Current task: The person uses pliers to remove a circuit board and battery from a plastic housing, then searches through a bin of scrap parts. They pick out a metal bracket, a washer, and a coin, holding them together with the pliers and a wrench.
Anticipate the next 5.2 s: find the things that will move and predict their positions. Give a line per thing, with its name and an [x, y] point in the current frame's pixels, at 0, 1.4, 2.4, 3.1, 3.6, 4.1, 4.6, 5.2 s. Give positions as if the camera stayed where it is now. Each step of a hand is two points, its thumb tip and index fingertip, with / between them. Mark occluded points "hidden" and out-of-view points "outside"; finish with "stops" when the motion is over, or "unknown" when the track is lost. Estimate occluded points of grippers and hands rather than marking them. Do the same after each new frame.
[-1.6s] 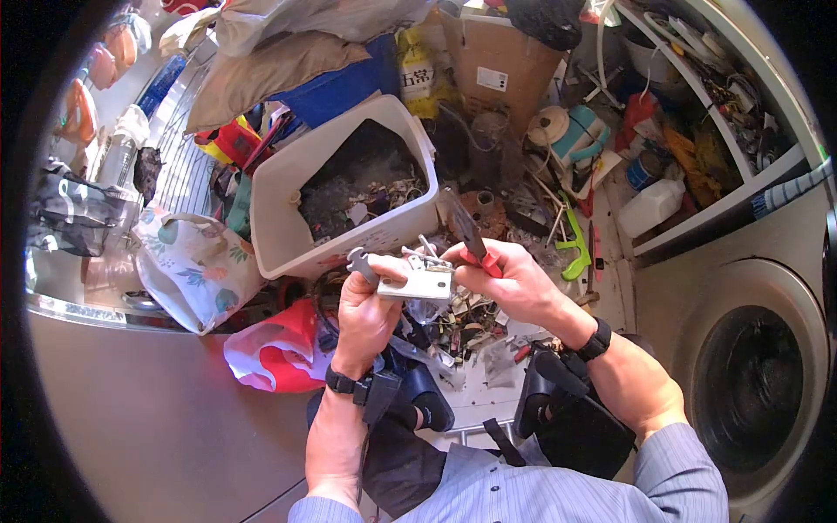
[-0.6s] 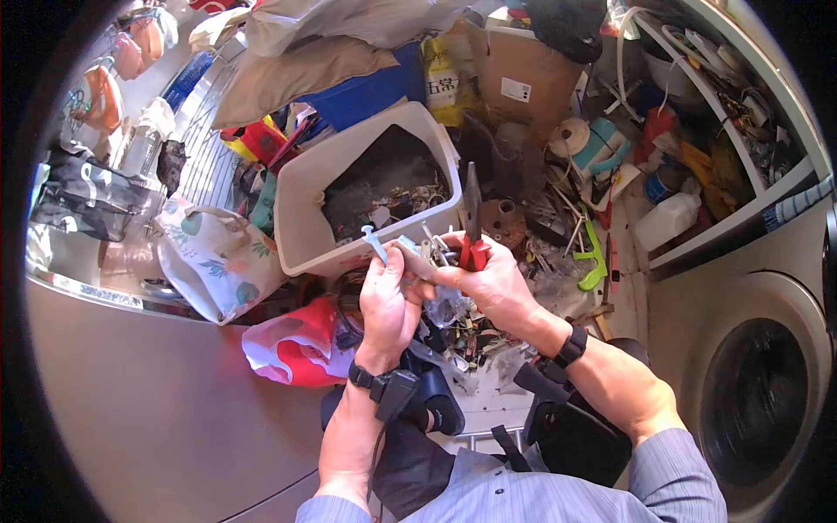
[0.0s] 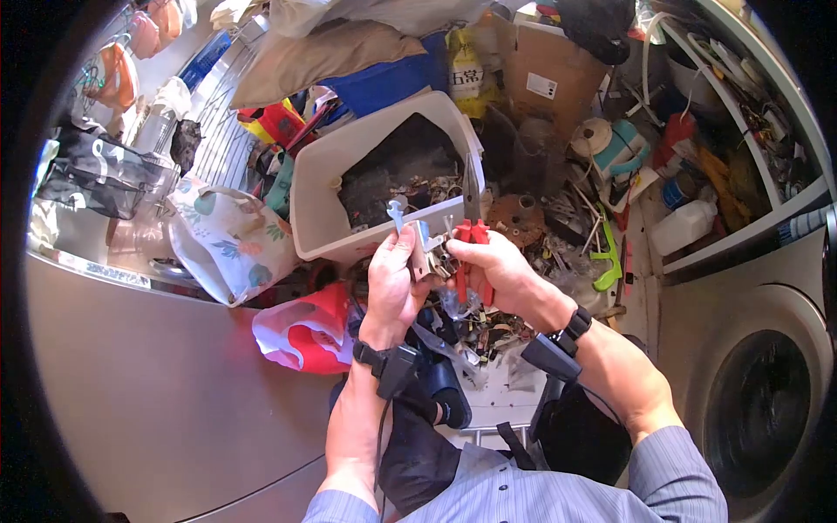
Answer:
red-handled long-nose pliers: [472, 228] [471, 228] [466, 207] [452, 203] [452, 228] [455, 232] [467, 225] [458, 236]
small flat silver wrench: [398, 221] [387, 225] [355, 218] [324, 222] [351, 217] [376, 218] [361, 218] [359, 228]
rectangular metal bracket: [421, 251] [410, 254] [347, 254] [322, 266] [372, 255] [402, 251] [387, 255] [392, 253]
round brass disc: hidden [420, 265] [385, 266] [390, 266] [413, 267] [422, 273] [423, 270] [424, 258]
left hand: [401, 225]/[417, 225] [390, 224]/[405, 242] [357, 219]/[369, 238] [332, 223]/[355, 240] [359, 216]/[383, 232] [382, 218]/[399, 245] [371, 220]/[398, 239] [370, 225]/[390, 239]
right hand: [451, 240]/[449, 246] [440, 263]/[437, 253] [441, 237]/[439, 231] [428, 220]/[422, 221] [427, 266]/[424, 247] [431, 265]/[425, 249] [441, 246]/[424, 243] [429, 272]/[431, 252]

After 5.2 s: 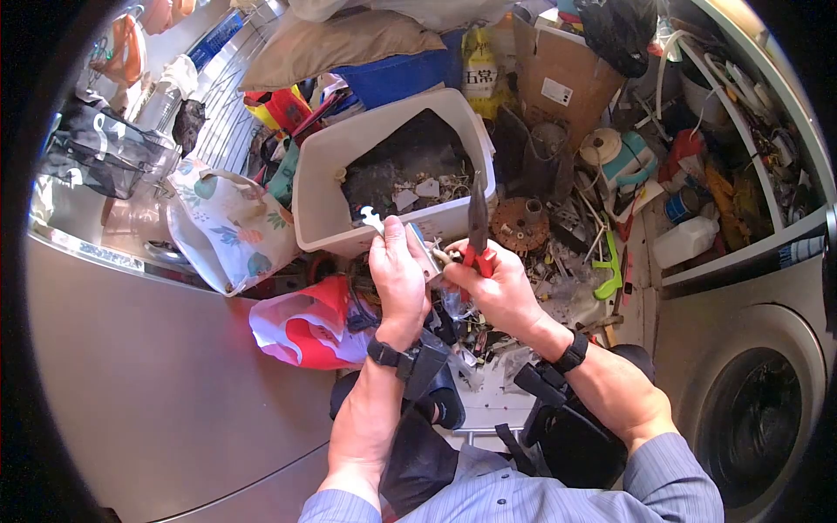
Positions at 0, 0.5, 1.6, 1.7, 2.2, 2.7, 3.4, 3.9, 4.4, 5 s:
red-handled long-nose pliers: [477, 238] [487, 232] [526, 212] [530, 210] [536, 221] [540, 218] [474, 163] [507, 217] [531, 207] [519, 217]
small flat silver wrench: [374, 222] [390, 221] [374, 141] [380, 128] [449, 228] [430, 225] [380, 220] [392, 224] [423, 178] [462, 226]
rectangular metal bracket: [421, 252] [423, 253] [438, 153] [469, 150] hidden hidden hidden hidden hidden hidden
round brass disc: [441, 258] [446, 253] [485, 230] [491, 226] [494, 241] [460, 230] [426, 218] [467, 231] [491, 222] [491, 238]
left hand: [386, 220]/[405, 236] [401, 220]/[418, 245] [382, 139]/[390, 151] [388, 133]/[381, 139] [475, 229]/[482, 245] [438, 223]/[460, 235] [402, 220]/[412, 227] [419, 223]/[429, 230] [443, 181]/[453, 191] [472, 234]/[487, 240]
right hand: [447, 273]/[448, 252] [459, 256]/[450, 248] [505, 232]/[492, 225] [512, 229]/[499, 222] [514, 241]/[505, 234] [519, 232]/[508, 228] [455, 194]/[454, 190] [479, 230]/[472, 240] [506, 220]/[498, 228] [487, 251]/[489, 253]

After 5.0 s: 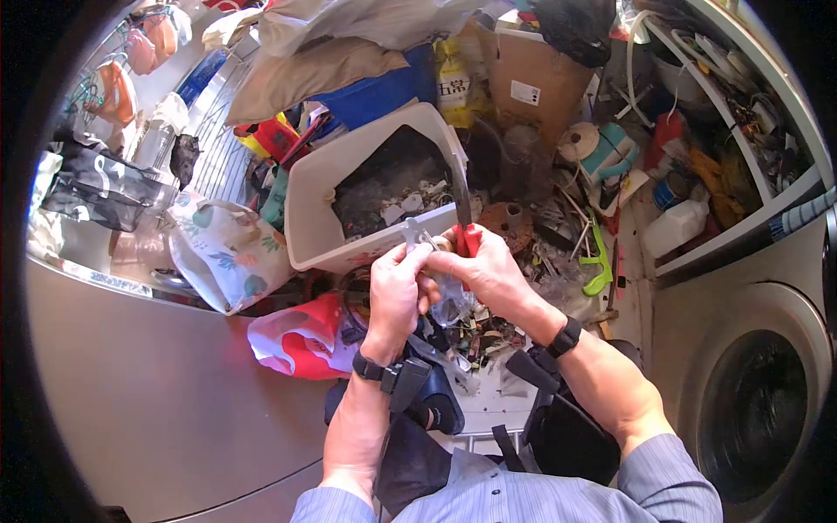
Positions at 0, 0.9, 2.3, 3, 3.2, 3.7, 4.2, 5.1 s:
red-handled long-nose pliers: [464, 222] [461, 233] [446, 214] [468, 222] [449, 235] [478, 234] [428, 159] [427, 196]
small flat silver wrench: [412, 237] [384, 244] [415, 261] [409, 255] [406, 257] [391, 264] [351, 273] [370, 270]
round brass disc: [439, 245] [417, 252] [432, 271] [438, 265] [433, 266] [420, 275] [377, 279] [397, 276]
left hand: [421, 243]/[438, 248] [399, 248]/[418, 255] [428, 271]/[436, 273] [427, 266]/[436, 259] [425, 261]/[437, 251] [412, 278]/[416, 258] [374, 295]/[373, 260] [391, 287]/[391, 263]
right hand: [434, 257]/[440, 259] [435, 249]/[430, 251] [430, 249]/[433, 247] [440, 244]/[444, 249] [439, 252]/[443, 244] [460, 247]/[464, 257] [420, 179]/[426, 188] [413, 217]/[418, 224]

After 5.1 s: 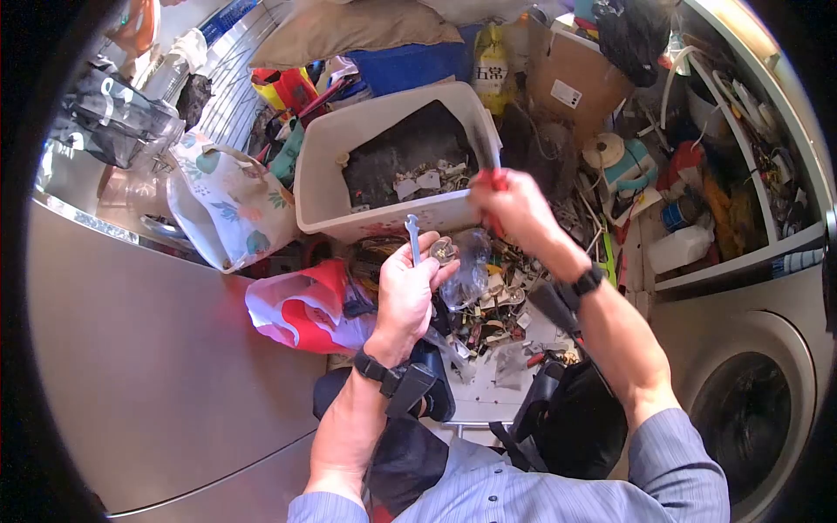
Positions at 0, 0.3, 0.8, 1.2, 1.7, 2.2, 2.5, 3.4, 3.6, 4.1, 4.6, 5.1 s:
red-handled long-nose pliers: [492, 173] [466, 238] [473, 240] [481, 233] [477, 233] [469, 143] [507, 260] [550, 309] [551, 315] [552, 313] [562, 310] [559, 313]
small flat silver wrench: [415, 239] [434, 246] [430, 248] [415, 244] [404, 248] [394, 248] [449, 269] [491, 313] [496, 314] [506, 327] [517, 331] [519, 334]
round brass disc: [443, 250] [456, 262] [457, 262] [444, 260] [435, 258] [429, 256] [476, 283] [518, 340] [521, 342] [535, 344] stops
left hand: [436, 261]/[437, 236] [456, 267]/[464, 243] [451, 264]/[455, 249] [436, 259]/[440, 244] [426, 270]/[430, 246] [421, 257]/[421, 242] [467, 285]/[468, 273] [502, 327]/[510, 325] [507, 329]/[514, 329] [526, 346]/[526, 342] [537, 352]/[534, 342] [536, 356]/[536, 348]
right hand: [474, 191]/[476, 199] [462, 260]/[465, 237] [466, 257]/[472, 247] [460, 256]/[458, 256] [452, 257]/[452, 253] [449, 169]/[452, 166] [484, 284]/[485, 289] [532, 341]/[519, 336] [534, 344]/[520, 339] [542, 343]/[536, 340] [550, 331]/[539, 330] [547, 327]/[538, 338]

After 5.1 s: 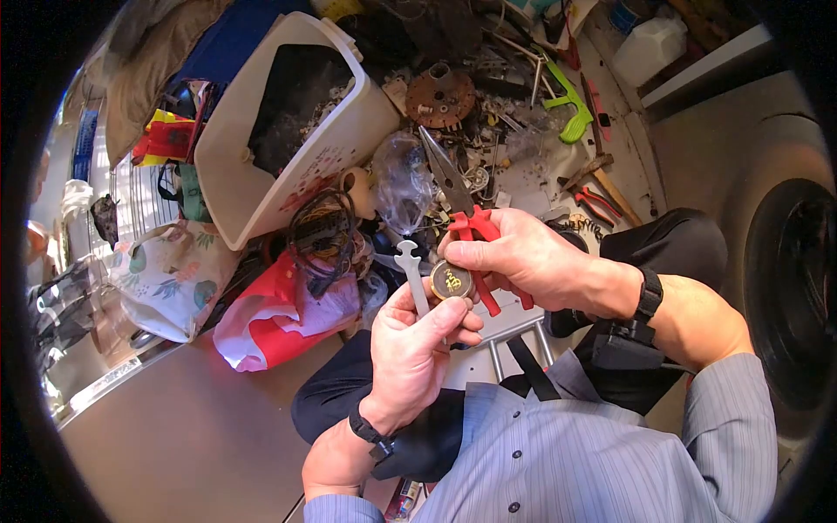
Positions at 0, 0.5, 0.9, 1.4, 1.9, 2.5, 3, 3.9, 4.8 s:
red-handled long-nose pliers: [466, 214] [468, 210] [474, 200] [485, 196] [485, 196] [476, 206] [462, 209] [470, 190] [491, 204]
small flat silver wrench: [413, 276] [414, 270] [401, 264] [399, 257] [415, 256] [438, 260] [451, 268] [435, 235] [414, 262]
round brass disc: [451, 280] [452, 274] [443, 270] [448, 265] [451, 264] [458, 265] [457, 257] [457, 242] [448, 272]
left hand: [452, 298]/[456, 280] [453, 293]/[454, 275] [434, 281]/[436, 260] [430, 274]/[426, 251] [439, 275]/[432, 253] [454, 278]/[451, 263] [457, 278]/[456, 263] [438, 252]/[444, 239] [431, 274]/[450, 289]
right hand: [448, 249]/[451, 264] [455, 252]/[450, 257] [458, 262]/[456, 251] [464, 270]/[464, 245] [465, 266]/[466, 242] [464, 273]/[463, 257] [470, 262]/[473, 238] [467, 243]/[462, 223] [453, 273]/[453, 248]

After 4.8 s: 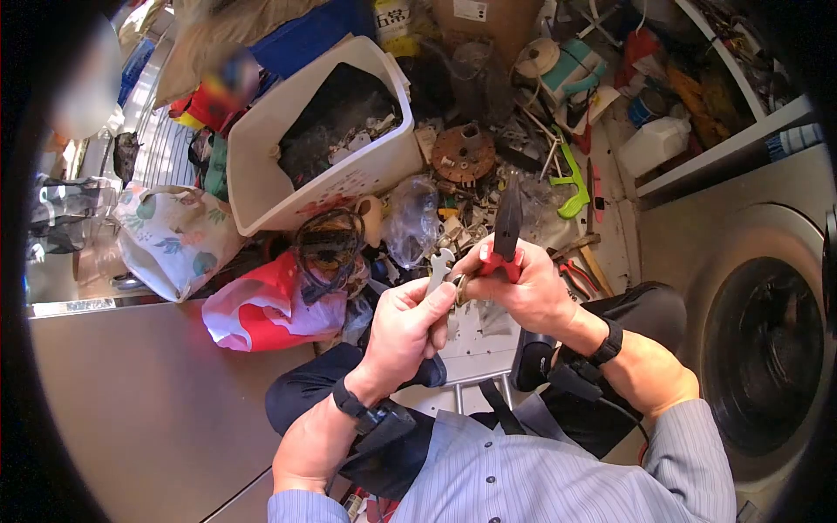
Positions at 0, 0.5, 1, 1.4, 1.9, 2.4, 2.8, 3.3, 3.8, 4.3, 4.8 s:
small flat silver wrench: [437, 275] [418, 262] [423, 261] [436, 258] [432, 261] [448, 276] [442, 266] [428, 264] [431, 264] [434, 265] [426, 263]
round brass disc: [462, 288] [478, 271] [491, 265] [487, 264] [495, 274] [497, 288] [500, 300] [502, 298] [497, 302] [497, 313] [499, 303]
small silver washer: hidden [445, 273] [441, 270] [453, 268] [448, 269] [461, 282] [459, 276] [462, 274] [463, 278] [463, 287] [478, 276]
left hand: [450, 286]/[459, 302] [434, 274]/[446, 290] [432, 270]/[443, 284] [441, 269]/[461, 265] [439, 272]/[459, 274] [452, 284]/[461, 295] [428, 268]/[445, 308] [444, 274]/[454, 281] stops
right hand: [465, 289]/[471, 270] [488, 261]/[477, 262] [496, 258]/[470, 266] [489, 264]/[462, 273] [472, 302]/[461, 277] [475, 271]/[476, 271] [473, 277]/[473, 276] [471, 273]/[477, 281] [473, 275]/[467, 275] [473, 283]/[462, 289] [478, 268]/[470, 278]

